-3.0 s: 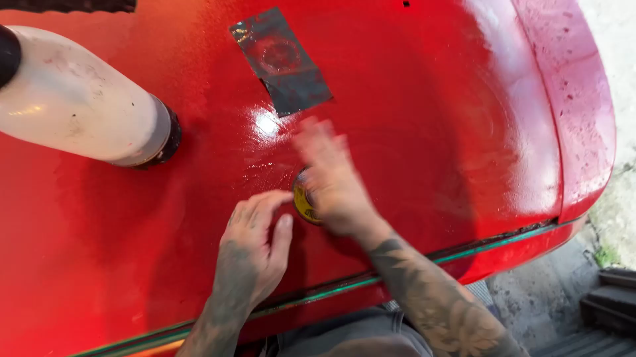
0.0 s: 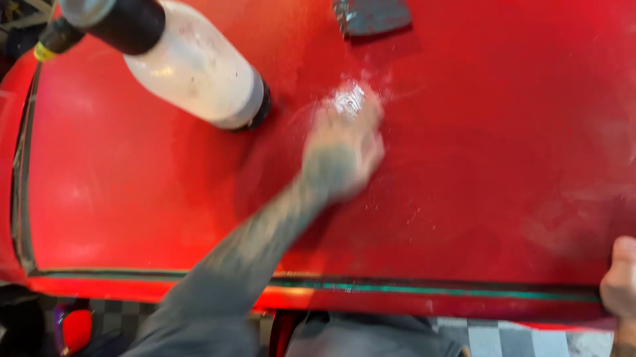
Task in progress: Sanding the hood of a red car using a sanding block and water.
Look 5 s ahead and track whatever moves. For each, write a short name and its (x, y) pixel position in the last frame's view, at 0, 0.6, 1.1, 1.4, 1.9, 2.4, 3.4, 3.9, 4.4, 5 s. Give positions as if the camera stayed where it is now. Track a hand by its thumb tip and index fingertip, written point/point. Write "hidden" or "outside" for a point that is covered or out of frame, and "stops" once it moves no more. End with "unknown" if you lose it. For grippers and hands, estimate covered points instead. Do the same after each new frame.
left hand: (371, 144)/(363, 102) (393, 140)/(393, 97) (396, 156)/(408, 115) (405, 161)/(416, 119) (463, 157)/(476, 122) (463, 146)/(484, 110) (534, 142)/(555, 106) (558, 130)/(576, 93) (576, 146)/(606, 112) (523, 137)/(553, 93)
right hand: (624, 249)/(605, 248) (624, 245)/(635, 216) unknown

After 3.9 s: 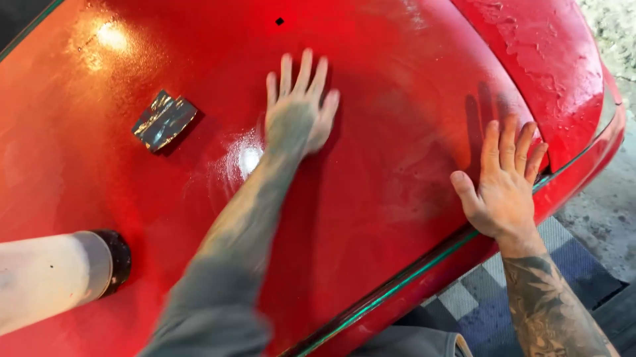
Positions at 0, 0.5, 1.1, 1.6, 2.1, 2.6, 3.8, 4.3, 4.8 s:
round yellow and blue sanding block: hidden hidden hidden hidden hidden hidden hidden (234, 166) (235, 180)
dark curled sandpaper sheet: (164, 121) (164, 121) (164, 121) (164, 121) (164, 121) (164, 121) (94, 131) outside outside
left hand: (358, 121)/(352, 85) (383, 121)/(384, 84) (341, 139)/(336, 95) (282, 107)/(260, 75) (307, 149)/(288, 113) (272, 116)/(250, 85) (217, 114)/(186, 91) (239, 154)/(204, 127) (239, 169)/(204, 138)

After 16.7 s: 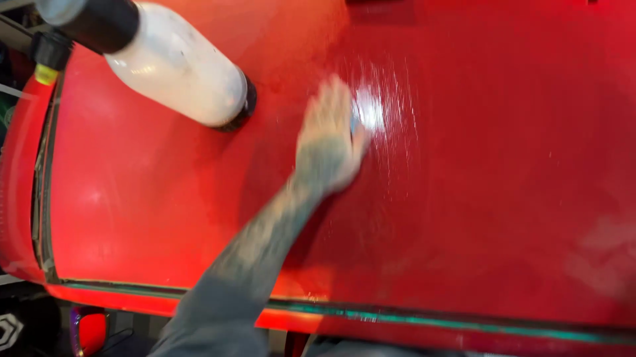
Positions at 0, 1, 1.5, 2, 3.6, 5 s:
left hand: (356, 133)/(330, 95) (353, 140)/(343, 100) (389, 112)/(371, 69) (404, 89)/(394, 47) (472, 102)/(467, 59) (531, 87)/(543, 49)

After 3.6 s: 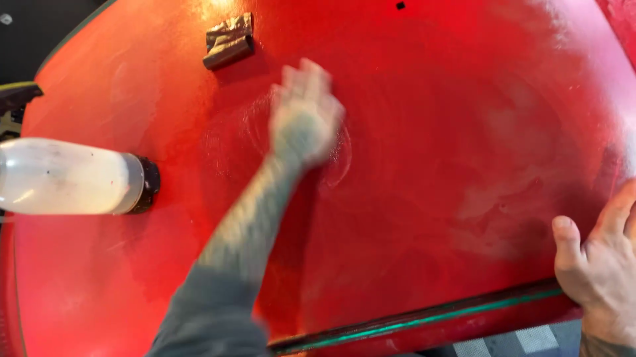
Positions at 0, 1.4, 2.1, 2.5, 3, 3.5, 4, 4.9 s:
round yellow and blue sanding block: hidden hidden hidden hidden (459, 191) (453, 184) (437, 141) (347, 98)
left hand: (341, 117)/(324, 83) (389, 88)/(387, 54) (466, 114)/(471, 75) (457, 131)/(453, 90) (159, 209)/(208, 179) (161, 250)/(191, 214) (189, 241)/(181, 219) (188, 245)/(179, 223)
right hand: (558, 218)/outside (551, 226)/(628, 190) (553, 227)/(633, 193) (560, 222)/outside (467, 208)/(491, 160) (431, 193)/(458, 148) (422, 152)/(441, 108) (334, 114)/(342, 69)

